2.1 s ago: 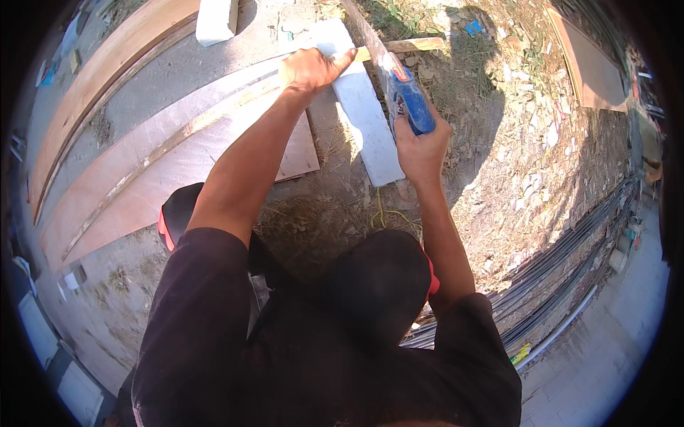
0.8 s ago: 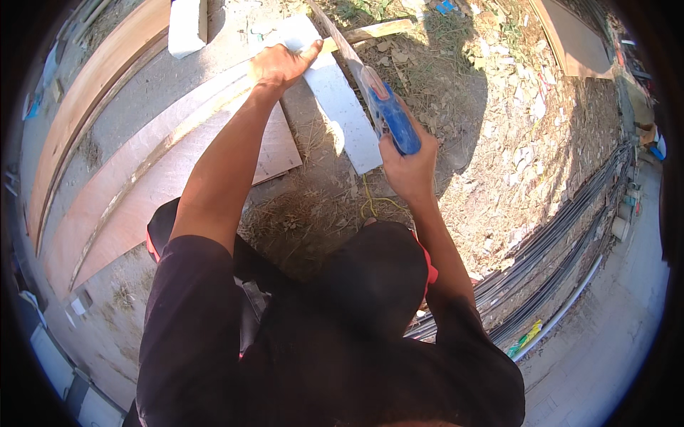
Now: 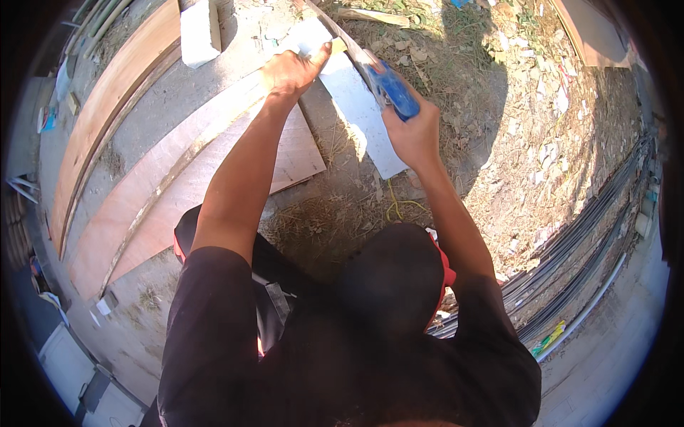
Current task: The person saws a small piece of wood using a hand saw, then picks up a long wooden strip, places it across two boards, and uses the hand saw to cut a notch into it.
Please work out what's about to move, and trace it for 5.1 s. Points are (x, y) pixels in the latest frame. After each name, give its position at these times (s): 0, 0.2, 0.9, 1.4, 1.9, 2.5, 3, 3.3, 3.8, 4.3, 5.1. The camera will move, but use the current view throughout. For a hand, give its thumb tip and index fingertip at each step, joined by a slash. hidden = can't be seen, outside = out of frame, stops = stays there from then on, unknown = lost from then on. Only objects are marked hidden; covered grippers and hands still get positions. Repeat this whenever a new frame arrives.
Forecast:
hand saw with blue handle: (366, 64) (449, 94) (407, 42) stops
long thin wooden strip: (198, 146) (188, 154) (139, 220) (144, 241) (150, 266) stops
long plywood sheet with dark knots: (187, 176) (187, 176) (187, 176) (187, 176) (109, 275) (107, 276) (113, 257) (102, 267) (113, 262) (96, 278) (95, 278)
left hand: (331, 47)/(299, 66) (325, 41)/(290, 65) (168, 187)/(170, 189) (154, 222)/(167, 210) (157, 248)/(160, 264) (169, 220)/(179, 229) (175, 218)/(188, 221) (161, 230)/(172, 231) (169, 218)/(182, 213) (124, 235)/(129, 216) (120, 249)/(127, 225)
right hand: (396, 120)/(399, 84) (465, 169)/(475, 137) (311, 90)/(287, 56) (317, 115)/(312, 99) (234, 184)/(229, 163) (241, 192)/(232, 177) (231, 200)/(221, 192) (197, 199)/(185, 198) (205, 210)/(182, 211) (168, 189)/(150, 188) (142, 205)/(131, 206)

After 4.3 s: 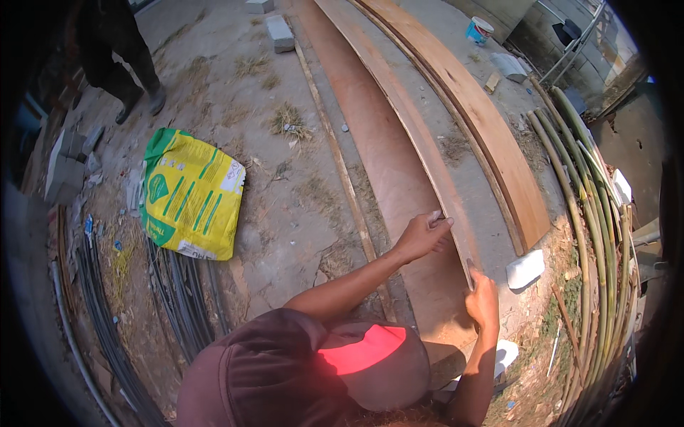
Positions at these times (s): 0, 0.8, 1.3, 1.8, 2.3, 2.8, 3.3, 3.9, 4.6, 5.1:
long thin wooden strip: (333, 149) (333, 149) (333, 149) (333, 149) (333, 149) (333, 149) (333, 149) (346, 196) (445, 121) (429, 99)
long plywood sheet with dark knots: (417, 128) (422, 133) (426, 154) (427, 156) (431, 168) (415, 159) (392, 152) stops
left hand: (451, 218)/(451, 214) (443, 206)/(448, 211) (408, 225)/(398, 231) (381, 200)/(393, 207) (391, 220)/(398, 229) (381, 214)/(391, 220) (351, 196)/(342, 190) (341, 200)/(335, 199) (421, 206)/(414, 181) (416, 208)/(409, 184)
right hand: (473, 291)/(473, 263) (485, 283)/(482, 259) (495, 259)/(493, 251) (498, 258)/(499, 267) (499, 272)/(500, 285) (492, 264)/(493, 274) (423, 240)/(432, 236) (386, 315)/(399, 312) (487, 271)/(500, 271) (455, 149)/(467, 147)

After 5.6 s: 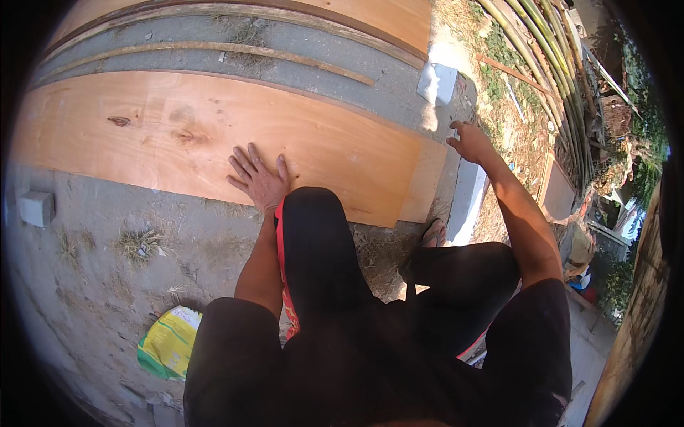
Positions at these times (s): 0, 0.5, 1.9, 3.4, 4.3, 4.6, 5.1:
long thin wooden strip: (198, 46) (198, 46) (198, 46) (198, 46) (224, 60) (235, 50) (212, 45)
long plywood sheet with dark knots: (198, 133) (198, 133) (190, 143) (178, 118) (186, 150) (177, 120) (177, 123)
left hand: (280, 156)/(249, 144) (276, 159)/(245, 147) (239, 208)/(241, 209) (212, 193)/(218, 190) (236, 204)/(243, 198) (239, 172)/(248, 169) (239, 178)/(243, 181)
right hand: (448, 141)/(451, 125) (401, 150)/(404, 134) (388, 138)/(389, 124) (379, 120)/(384, 111) (368, 92)/(364, 89) (422, 76)/(421, 69) (383, 82)/(377, 69)

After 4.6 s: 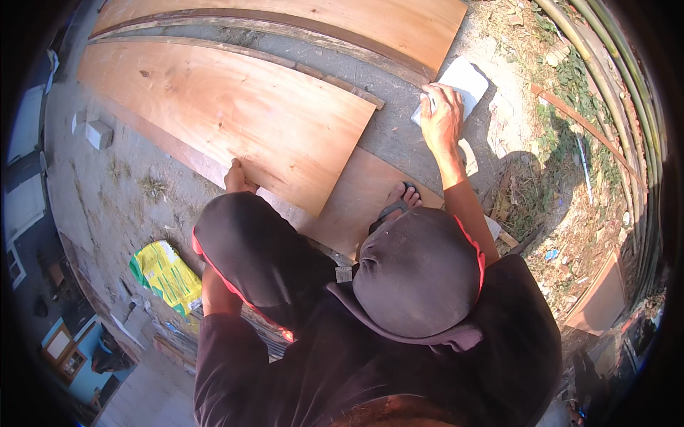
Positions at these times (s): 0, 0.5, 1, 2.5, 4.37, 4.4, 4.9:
long thin wooden strip: (251, 52) (223, 50) (199, 43) (244, 55) (256, 54) stops
long plywood sheet with dark knots: (214, 101) (207, 104) (199, 103) (212, 103) (242, 80) stops
left hand: (234, 160)/(248, 158) (223, 166)/(234, 168) (221, 169)/(241, 169) (237, 158)/(251, 163) (361, 112)/(368, 100) (361, 112)/(368, 100) (365, 106)/(366, 99)
right hand: (426, 98)/(426, 89) (377, 99)/(372, 83) (386, 107)/(384, 93) (385, 92)/(388, 83) (369, 130)/(378, 120) (369, 130)/(378, 120) (360, 133)/(377, 117)

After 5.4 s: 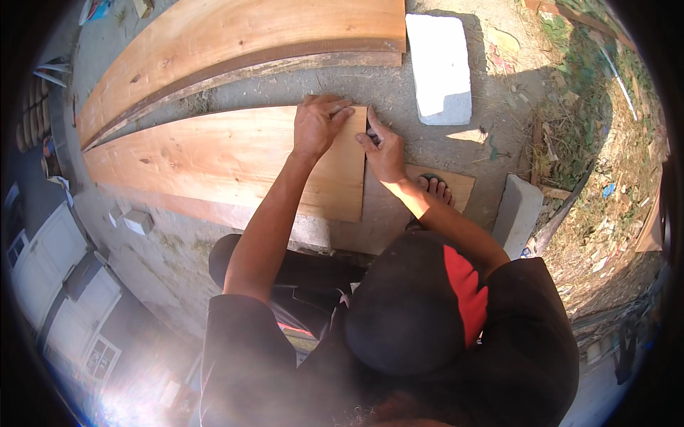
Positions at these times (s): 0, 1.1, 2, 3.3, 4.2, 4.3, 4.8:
long thin wooden strip: (219, 111) hidden hidden hidden (235, 123) stops
long plywood sheet with dark knots: (214, 157) (199, 161) (188, 154) (238, 162) (236, 167) (238, 167) (232, 166)
left hand: (350, 111)/(348, 103) (273, 115)/(251, 103) (276, 102)/(256, 116) (277, 111)/(261, 108) (352, 123)/(319, 129) (352, 125)/(321, 124) (346, 118)/(329, 116)
right hand: (357, 138)/(369, 108) (360, 115)/(373, 94) (336, 109)/(361, 105) (387, 126)/(389, 119) (383, 138)/(389, 144) (384, 139)/(393, 146) (383, 139)/(386, 137)

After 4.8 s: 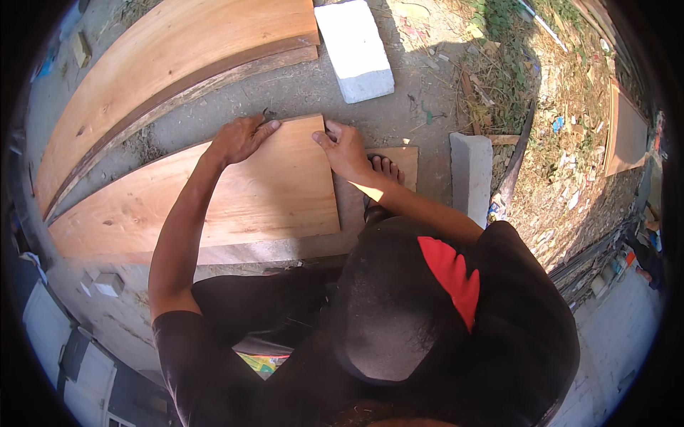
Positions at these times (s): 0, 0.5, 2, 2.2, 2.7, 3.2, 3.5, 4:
short wooden offcut: (504, 140) (504, 140) (504, 140) (493, 134) (504, 80) (323, 69) (328, 118) (321, 95)
right hand: (315, 135)/(318, 134) (315, 139)/(321, 135) (370, 123)/(371, 115) (509, 126)/(509, 115) (509, 102)/(518, 90) (349, 88)/(343, 71) (347, 106)/(337, 91) (343, 102)/(334, 86)

